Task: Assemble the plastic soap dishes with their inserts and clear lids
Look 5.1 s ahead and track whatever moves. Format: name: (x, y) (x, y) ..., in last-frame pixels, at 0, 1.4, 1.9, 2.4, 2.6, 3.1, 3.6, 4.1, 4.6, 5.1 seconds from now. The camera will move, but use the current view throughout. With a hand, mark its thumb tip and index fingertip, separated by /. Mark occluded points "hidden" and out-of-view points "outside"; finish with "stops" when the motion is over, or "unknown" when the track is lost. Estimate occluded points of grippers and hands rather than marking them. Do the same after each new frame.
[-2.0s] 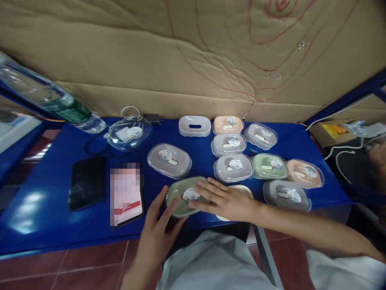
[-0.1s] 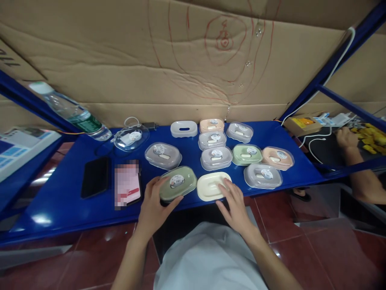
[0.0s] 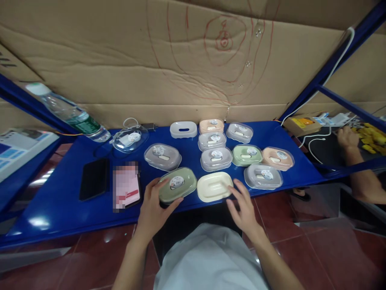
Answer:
gray slotted insert: (183, 129) (183, 129) (182, 129) (180, 130) (169, 123) (210, 179) (207, 184) stops
clear lid with sticker: (130, 139) (130, 139) (130, 139) (130, 139) (130, 139) (130, 139) (130, 139) (130, 138) (136, 136) (215, 211)
clear lid with sticker: (177, 183) (178, 182) (178, 183) (177, 181) (173, 178) (168, 177) stops
green slotted insert: (177, 186) (178, 185) (178, 186) (177, 184) (174, 181) (168, 179) stops
left hand: (179, 196)/(167, 179) (179, 196)/(168, 179) (179, 196)/(168, 179) (179, 195)/(168, 177) (176, 190)/(163, 174) (201, 206)/(204, 203) (202, 203)/(204, 195) (138, 140)/(121, 131) (137, 135)/(126, 121) (205, 200)/(210, 186)
right hand: (231, 199)/(229, 185) (207, 137)/(205, 128) (189, 130)/(189, 125) (182, 139)/(180, 133) (176, 138)/(172, 128) (217, 192)/(211, 181) (216, 201)/(206, 190) (218, 196)/(212, 179) (220, 196)/(220, 174) (225, 213)/(224, 197)

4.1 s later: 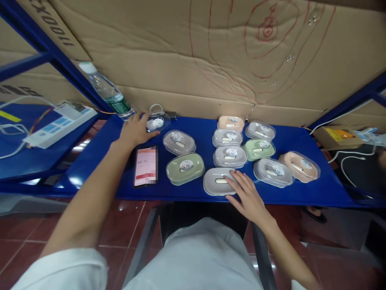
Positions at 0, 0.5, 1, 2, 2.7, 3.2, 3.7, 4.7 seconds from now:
gray slotted insert: (221, 181) (221, 181) (221, 181) (221, 181) (221, 181) (221, 181) (221, 181) (232, 181)
clear lid with sticker: (154, 123) (162, 122) (227, 210) (225, 178) (222, 182) (220, 182) (221, 177) (232, 181)
left hand: (161, 127)/(148, 116) (164, 121)/(155, 106) (219, 197)/(225, 185) (218, 193)/(216, 169) (216, 201)/(213, 176) (211, 199)/(212, 178) (205, 201)/(214, 186) (226, 194)/(234, 186)
right hand: (228, 195)/(225, 178) (231, 196)/(236, 174) (236, 214)/(239, 199) (232, 193)/(235, 173) (231, 196)/(229, 176) (229, 198)/(229, 181) (229, 193)/(229, 176) (270, 179)/(267, 164)

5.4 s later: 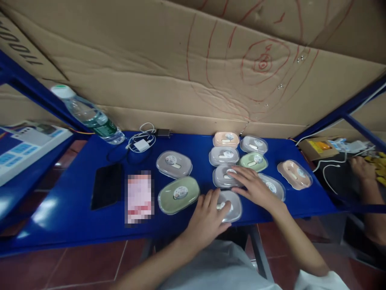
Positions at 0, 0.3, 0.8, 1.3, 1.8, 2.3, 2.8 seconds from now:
gray slotted insert: (226, 207) (204, 147) (196, 145) stops
clear lid with sticker: (226, 205) (209, 146) (196, 141) (190, 141) stops
clear lid with sticker: (179, 194) (179, 194) (179, 194) (179, 194) (179, 194) (182, 191) (187, 169)
clear lid with sticker: (174, 163) (174, 163) (174, 163) (176, 160) (184, 142) stops
clear lid with sticker: (229, 174) (236, 177) (225, 156) (217, 136) (210, 135) stops
clear lid with sticker: (224, 155) (224, 155) (224, 155) (224, 155) (227, 142) hidden hidden
left hand: (226, 223)/(228, 205) (212, 166)/(210, 149) (196, 138)/(191, 130) (173, 172)/(181, 154) (193, 154)/(192, 136) (184, 204)/(190, 181) (196, 182)/(192, 167)
right hand: (233, 188)/(226, 173) (240, 191)/(236, 174) (230, 155)/(226, 152) (222, 150)/(220, 140) (229, 149)/(222, 142) (223, 196)/(216, 185) (210, 206)/(202, 192)

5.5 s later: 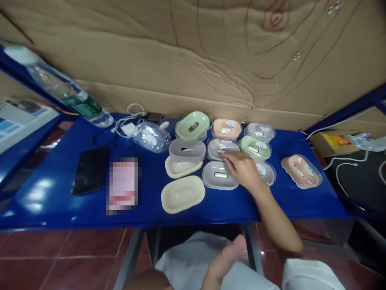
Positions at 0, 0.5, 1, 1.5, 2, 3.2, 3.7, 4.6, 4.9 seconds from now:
gray slotted insert: hidden hidden hidden hidden hidden (197, 129) (196, 138) (190, 135) (190, 135)
gray slotted insert: (187, 150) (187, 150) (187, 150) (187, 150) (183, 147) (181, 160) stops
gray slotted insert: (223, 150) (223, 148) (225, 146) (241, 134) (226, 158) stops
right hand: (226, 157)/(221, 156) (222, 160)/(220, 151) (226, 157)/(222, 149) (244, 149)/(240, 139) (227, 157)/(213, 152) (205, 126)/(202, 126) (229, 131)/(227, 120) (219, 138)/(222, 117) (224, 135)/(223, 121)

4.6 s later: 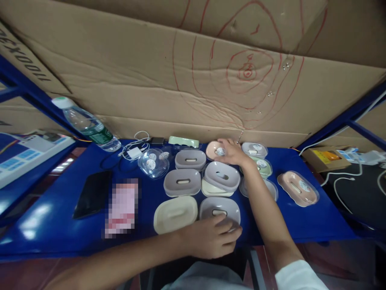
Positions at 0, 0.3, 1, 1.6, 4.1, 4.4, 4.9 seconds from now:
gray slotted insert: (254, 151) (254, 151) (254, 151) (254, 151) hidden (247, 150) (222, 145)
right hand: (215, 159)/(217, 141) (219, 157)/(218, 144) (214, 167)/(213, 145) (220, 153)/(215, 152) unknown

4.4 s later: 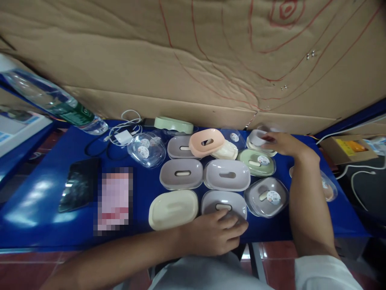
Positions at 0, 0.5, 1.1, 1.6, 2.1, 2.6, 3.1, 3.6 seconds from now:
clear lid with sticker: (270, 129) (273, 130) (277, 132) stops
gray slotted insert: (261, 138) (233, 133) stops
clear lid with sticker: (258, 161) (258, 161) (265, 146) (279, 143) stops
green slotted insert: (257, 164) (257, 164) (257, 164) (256, 160) (254, 138) stops
clear lid with sticker: (267, 197) (267, 197) (267, 197) (267, 197) (267, 197) (268, 200) (283, 168) (283, 164)
gray slotted insert: (265, 199) (265, 199) (265, 199) (265, 199) (265, 199) (265, 199) (265, 199) (268, 189)
right hand: (263, 146)/(260, 140) (254, 138)/(249, 135) (269, 153)/(264, 146) (257, 165)/(249, 159) (269, 151)/(265, 146) (276, 217)/(271, 193) (277, 192)/(275, 178) (269, 207)/(263, 193)

